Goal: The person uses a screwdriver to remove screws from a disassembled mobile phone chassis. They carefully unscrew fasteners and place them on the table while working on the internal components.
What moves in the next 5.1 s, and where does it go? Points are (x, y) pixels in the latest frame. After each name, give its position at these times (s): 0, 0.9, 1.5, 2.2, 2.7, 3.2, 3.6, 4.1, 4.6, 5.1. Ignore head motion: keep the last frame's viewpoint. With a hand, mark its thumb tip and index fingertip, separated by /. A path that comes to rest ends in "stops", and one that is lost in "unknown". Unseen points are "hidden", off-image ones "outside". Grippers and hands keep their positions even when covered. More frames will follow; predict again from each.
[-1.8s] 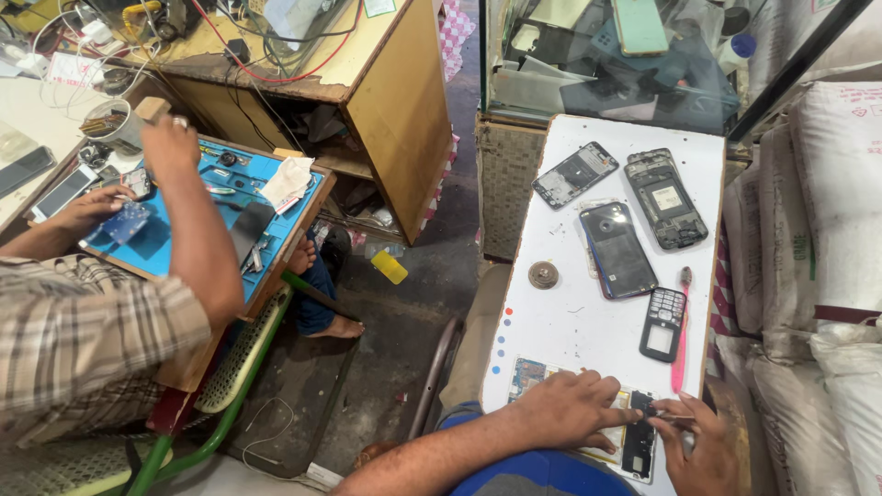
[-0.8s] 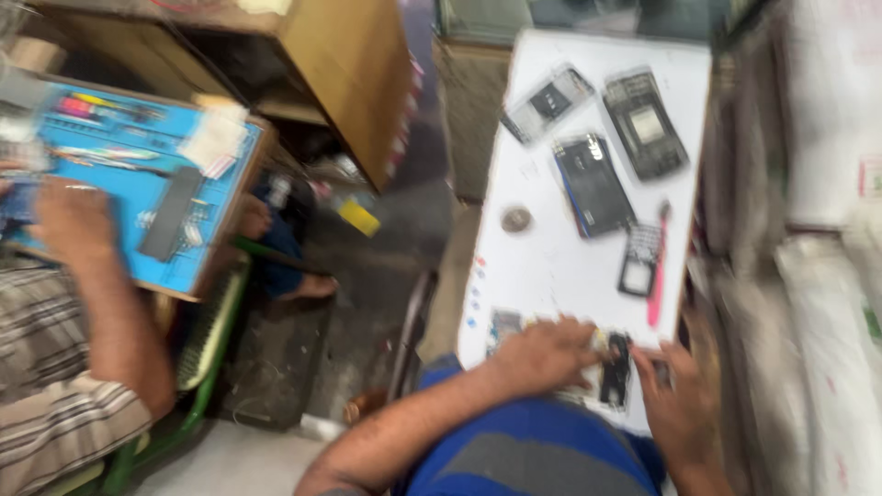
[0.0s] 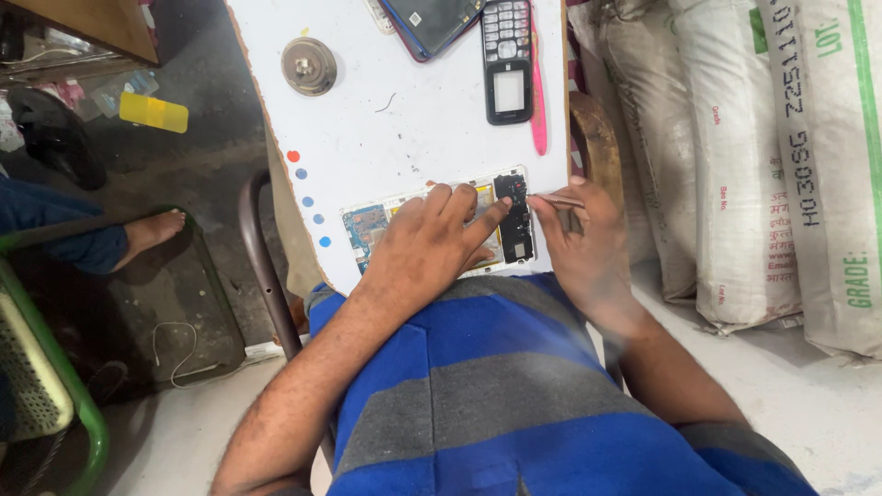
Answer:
copper precision screwdriver: (557, 198) (555, 185) (616, 176) (564, 191) (568, 211) (581, 200) (595, 164) (605, 164) (605, 176) (463, 180)
opened white phone chassis with battery: (438, 231) (445, 235) (453, 248) (497, 299) (496, 307) (483, 278) (454, 243) (439, 242) (444, 237) (460, 237)
left hand: (491, 265)/(506, 199) (383, 294)/(345, 202) (368, 276)/(351, 229) (374, 311)/(358, 286) (383, 328)/(375, 322) (372, 284)/(362, 262) (365, 235)/(353, 213) (366, 232)/(351, 208) (423, 266)/(408, 214) (414, 266)/(402, 223)
right hand: (536, 205)/(574, 177) (538, 190)/(574, 150) (596, 180)/(656, 142) (559, 196)/(591, 159) (566, 210)/(598, 175) (576, 204)/(612, 172) (578, 163)/(633, 146) (591, 164)/(650, 144) (598, 174)/(648, 151) (460, 182)/(482, 136)

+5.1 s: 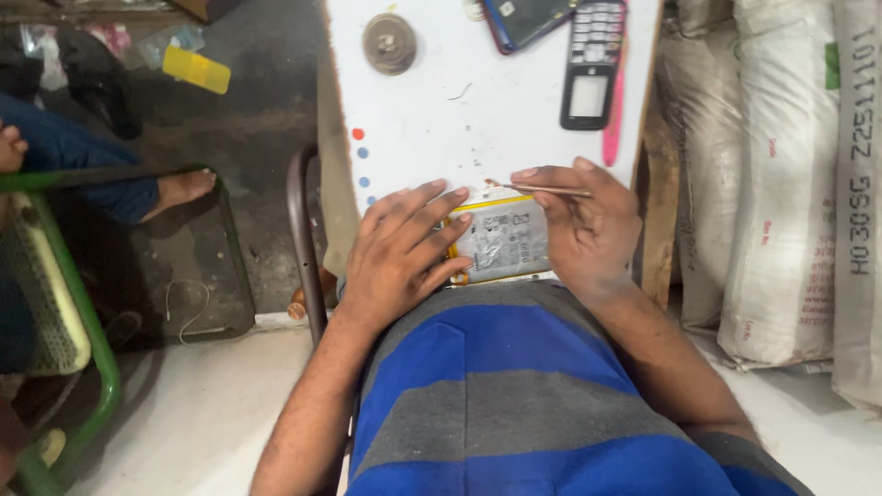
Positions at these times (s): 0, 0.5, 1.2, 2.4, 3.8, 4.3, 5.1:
copper precision screwdriver: (549, 190) (524, 163) (489, 166) (592, 192) (591, 209) (592, 208) (571, 238)
left hand: (469, 267)/(465, 222) (461, 262)/(455, 222) (455, 248)/(455, 225) (523, 232)/(514, 208) (513, 227)/(509, 215) (515, 226)/(504, 218) (508, 245)/(500, 238)
right hand: (540, 190)/(583, 148) (518, 167)/(547, 132) (494, 171)/(506, 137) (585, 198)/(631, 122) (575, 218)/(638, 159) (575, 218)/(640, 156) (563, 237)/(608, 208)

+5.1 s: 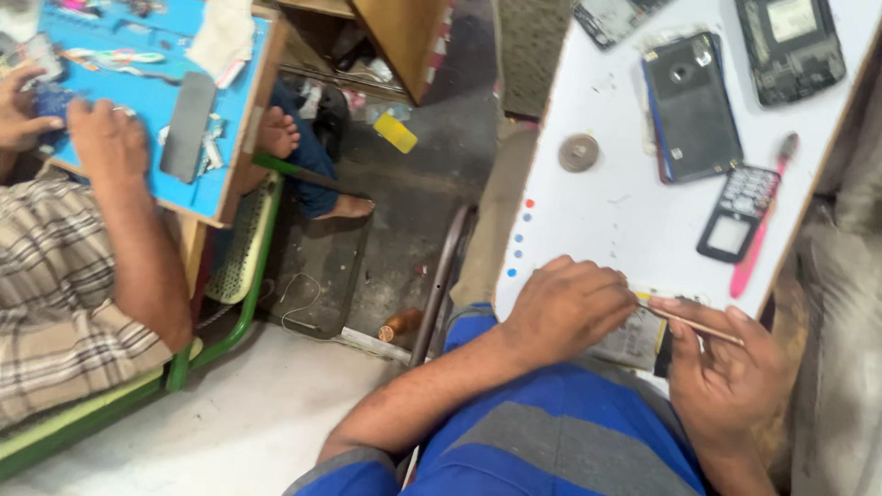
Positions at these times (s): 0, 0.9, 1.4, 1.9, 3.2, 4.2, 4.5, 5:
copper precision screwdriver: (692, 324) (712, 295) (780, 342) (782, 342) hidden (804, 340) (788, 327) (794, 328)
opened white phone chassis with battery: (623, 333) (623, 333) (623, 333) (623, 333) (623, 333) (644, 316) (647, 306) (647, 306)
left hand: (629, 312)/(626, 303) (642, 347)/(649, 301) (621, 362)/(633, 329) (603, 374)/(626, 332) (604, 360)/(633, 322) (628, 335)/(620, 308) (627, 351)/(635, 293) (626, 349)/(636, 293)
right hand: (681, 324)/(736, 307) (695, 282)/(693, 271) (783, 329)/(825, 319) (777, 341)/(841, 332) unknown

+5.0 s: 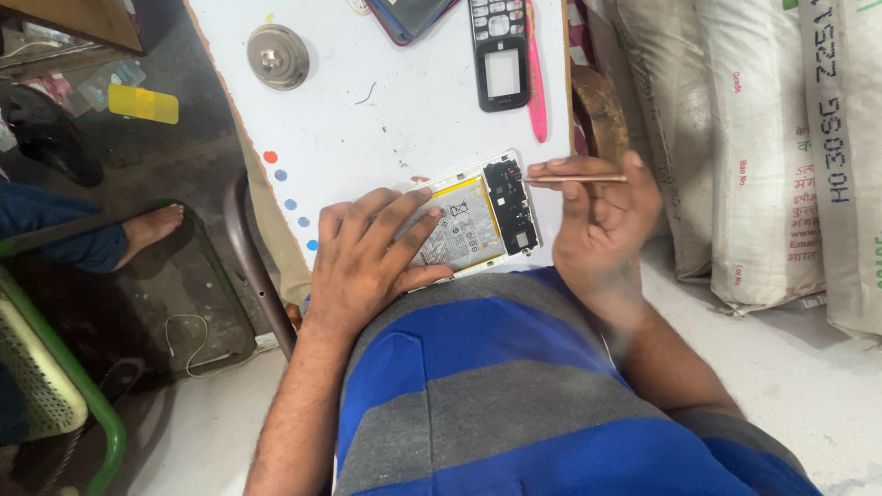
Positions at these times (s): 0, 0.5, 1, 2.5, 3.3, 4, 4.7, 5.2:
copper precision screwdriver: (576, 178) (556, 178) (543, 203) (533, 211) (529, 203) stops
opened white phone chassis with battery: (446, 225) (447, 224) (447, 225) (437, 230) stops
right hand: (567, 185)/(624, 147) (552, 184)/(603, 154) (542, 207)/(580, 187) (529, 213)/(551, 204) (521, 206)/(543, 189) (511, 205)/(522, 183) (522, 197)/(519, 181) (514, 204)/(523, 184)

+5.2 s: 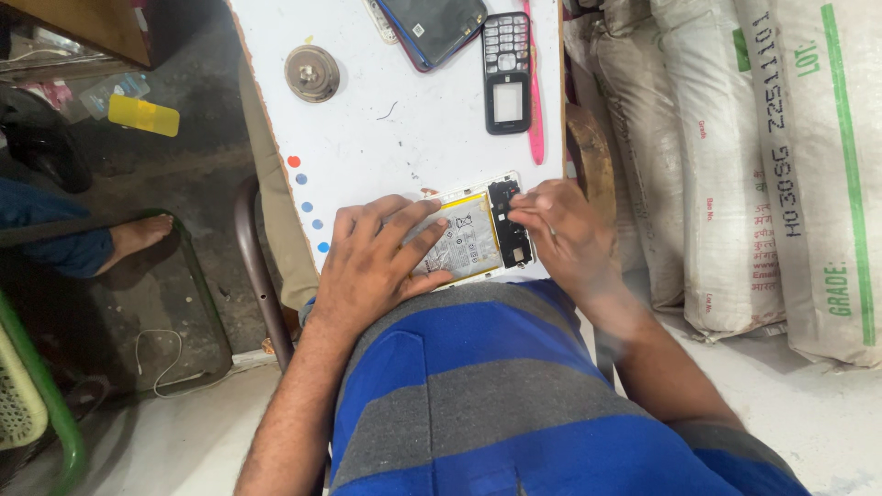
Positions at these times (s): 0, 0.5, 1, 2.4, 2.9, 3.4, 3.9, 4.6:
copper precision screwdriver: (529, 208) (524, 212) (533, 216) (581, 179) (460, 161) (445, 161) (503, 181) (516, 220)
left hand: (451, 283)/(438, 226) (450, 285)/(440, 227) (450, 282)/(438, 227) (449, 278)/(438, 225) (447, 280)/(437, 229) (444, 283)/(436, 229) (431, 250)/(419, 215) (456, 259)/(445, 249)
right hand: (518, 213)/(531, 190) (511, 219)/(525, 202) (532, 212)/(519, 203) (567, 183)/(638, 140) (449, 166)/(479, 142) (435, 167)/(458, 142) (488, 186)/(526, 147) (506, 233)/(547, 177)

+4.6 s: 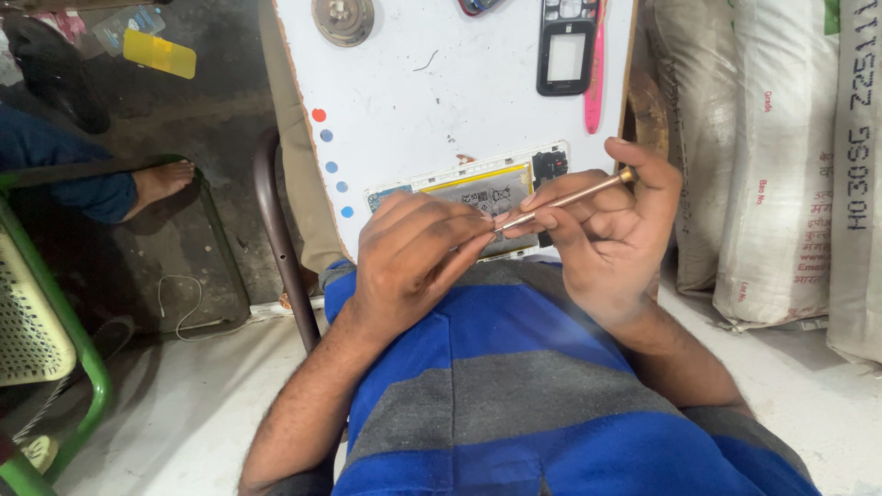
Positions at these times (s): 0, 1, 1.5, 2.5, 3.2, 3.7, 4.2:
copper precision screwdriver: (565, 200) (566, 210) (653, 172) (592, 171) (584, 174) (564, 170) (571, 168)
left hand: (492, 238)/(483, 227) (493, 234)/(481, 229) (506, 243)/(498, 198) (530, 226)/(535, 166) (527, 225)/(532, 167) stops
right hand: (552, 213)/(609, 153) (542, 225)/(608, 167) (624, 178)/(708, 139) (582, 173)/(638, 148) (579, 178)/(630, 157) (562, 172)/(565, 151) (557, 165)/(585, 142)

